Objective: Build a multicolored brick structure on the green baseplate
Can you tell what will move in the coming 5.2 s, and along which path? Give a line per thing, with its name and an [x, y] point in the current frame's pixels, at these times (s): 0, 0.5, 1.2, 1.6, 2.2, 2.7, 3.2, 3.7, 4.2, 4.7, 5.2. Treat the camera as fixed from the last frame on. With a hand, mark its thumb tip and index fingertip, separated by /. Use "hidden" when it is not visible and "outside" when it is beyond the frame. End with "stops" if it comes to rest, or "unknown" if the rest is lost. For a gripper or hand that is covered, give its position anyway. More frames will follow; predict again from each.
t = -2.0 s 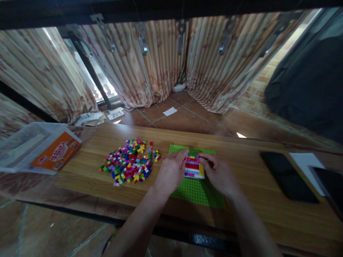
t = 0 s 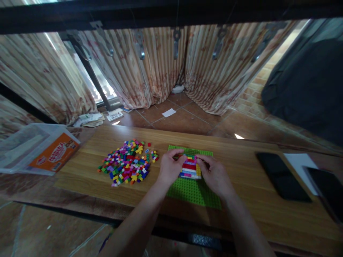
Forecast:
small lime green brick: hidden hidden hidden hidden hidden [181, 164] [184, 163] [183, 164] [190, 164] [209, 157] [202, 157]
small white brick: hidden hidden hidden hidden hidden hidden [181, 163] [180, 165] [181, 165] [172, 156] [174, 157]
left hand: [184, 156]/[185, 152] [149, 151]/[153, 150] [154, 159]/[157, 155] [152, 161]/[156, 156] [165, 159]/[166, 153] [179, 167]/[182, 159] [184, 166]/[185, 165] [186, 168]/[184, 170] [185, 166]/[183, 169] [177, 157]/[175, 160] [179, 159]/[177, 161]
right hand: [198, 159]/[193, 157] [203, 159]/[199, 155] [198, 159]/[195, 158] [198, 160]/[195, 158] [201, 157]/[198, 154] [183, 166]/[177, 161] [185, 164]/[182, 160] [183, 166]/[180, 166] [192, 163]/[189, 159] [208, 158]/[209, 156] [202, 158]/[200, 158]

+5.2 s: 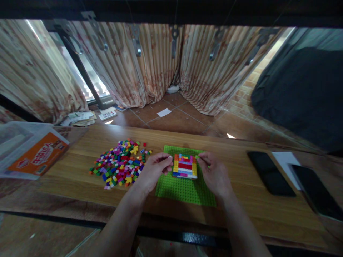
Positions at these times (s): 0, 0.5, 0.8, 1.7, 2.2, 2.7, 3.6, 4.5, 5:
small white brick: [170, 157] [171, 158] [172, 159] [176, 160] [181, 164] [194, 159] [193, 160] hidden hidden
small purple brick: hidden hidden hidden hidden hidden hidden hidden [156, 157] [173, 164]
left hand: [176, 159]/[174, 162] [176, 159]/[174, 162] [178, 161]/[175, 163] [181, 163]/[180, 163] [183, 169]/[184, 169] [150, 160]/[154, 160] [156, 163]/[162, 164] [157, 159]/[160, 154] [173, 165]/[172, 158]
right hand: [198, 158]/[196, 158] [196, 158]/[193, 157] [195, 158]/[191, 159] [195, 156]/[191, 153] [183, 166]/[177, 165] [193, 160]/[194, 158] [194, 161]/[194, 158] [164, 165]/[157, 163] [175, 163]/[173, 161]

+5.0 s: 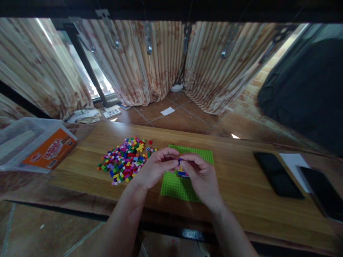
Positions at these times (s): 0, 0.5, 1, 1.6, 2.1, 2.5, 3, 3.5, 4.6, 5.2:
small purple brick: [180, 162] [204, 160] [198, 159] [204, 159] [198, 158] stops
left hand: [180, 163]/[179, 156] [179, 159]/[178, 157] [179, 164]/[181, 161] [178, 164]/[181, 163] [177, 165]/[183, 161] [178, 165]/[183, 162] [181, 162]/[182, 156] [185, 164]/[190, 155] [178, 164]/[183, 160] [178, 165]/[183, 161]
right hand: [182, 161]/[180, 159] [205, 161]/[203, 159] [201, 160]/[197, 160] [203, 158]/[202, 157] [199, 156]/[200, 156] [199, 156]/[198, 156] [204, 154]/[202, 153] [186, 163]/[184, 160] [201, 157]/[200, 159] [204, 156]/[203, 159]

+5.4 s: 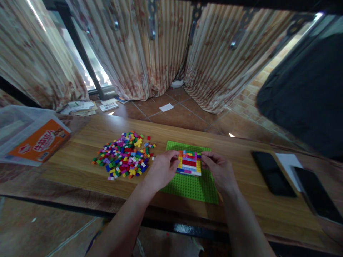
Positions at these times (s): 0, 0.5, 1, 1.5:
left hand: [177, 161]/[182, 157] [177, 161]/[182, 159] [177, 161]/[182, 159] [156, 150]/[160, 148]
right hand: [201, 155]/[201, 155] [200, 155]/[200, 154] [199, 154]/[200, 154] [207, 152]/[205, 154]

